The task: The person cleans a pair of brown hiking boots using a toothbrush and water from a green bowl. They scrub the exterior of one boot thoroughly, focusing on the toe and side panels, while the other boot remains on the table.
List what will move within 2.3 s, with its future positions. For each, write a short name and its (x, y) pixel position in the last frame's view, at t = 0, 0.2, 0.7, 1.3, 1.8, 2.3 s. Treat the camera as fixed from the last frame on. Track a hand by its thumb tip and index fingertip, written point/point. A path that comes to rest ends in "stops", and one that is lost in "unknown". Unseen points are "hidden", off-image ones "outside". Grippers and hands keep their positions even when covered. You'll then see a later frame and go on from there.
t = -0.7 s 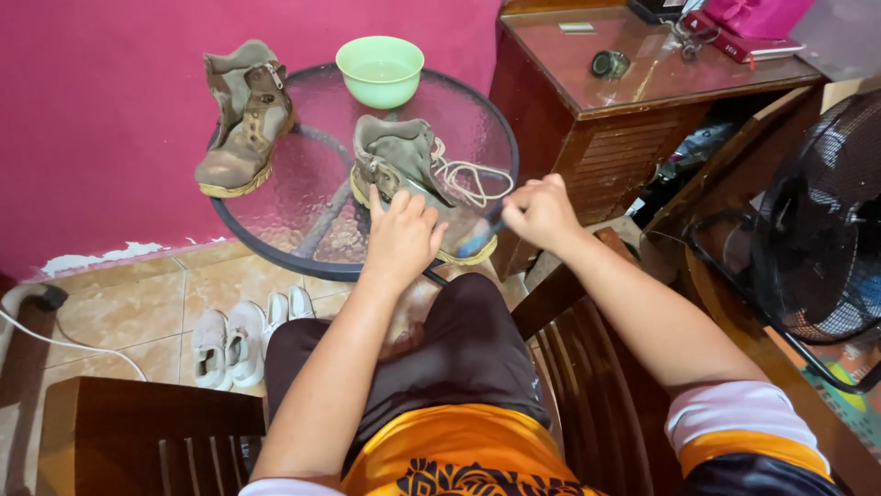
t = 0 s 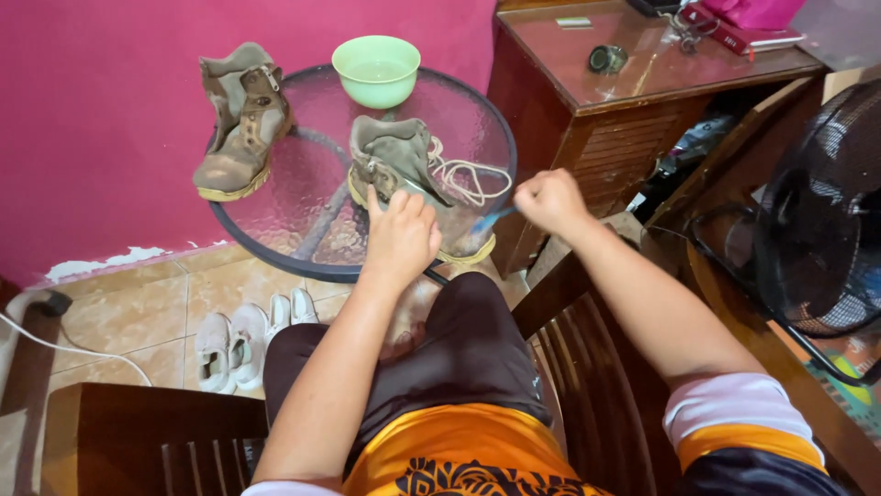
blue toothbrush: (498, 215) (511, 208) (492, 226) (467, 236) (473, 219) (454, 251)
left hand: (436, 226)/(426, 222) (433, 227)/(425, 222) (433, 226)/(423, 221) (414, 238)/(403, 225) (423, 235)/(408, 220) (423, 235)/(411, 220)
right hand: (517, 195)/(524, 205) (533, 183)/(547, 199) (505, 197)/(521, 214) (484, 210)/(497, 226) (493, 198)/(510, 213) (462, 222)/(481, 235)

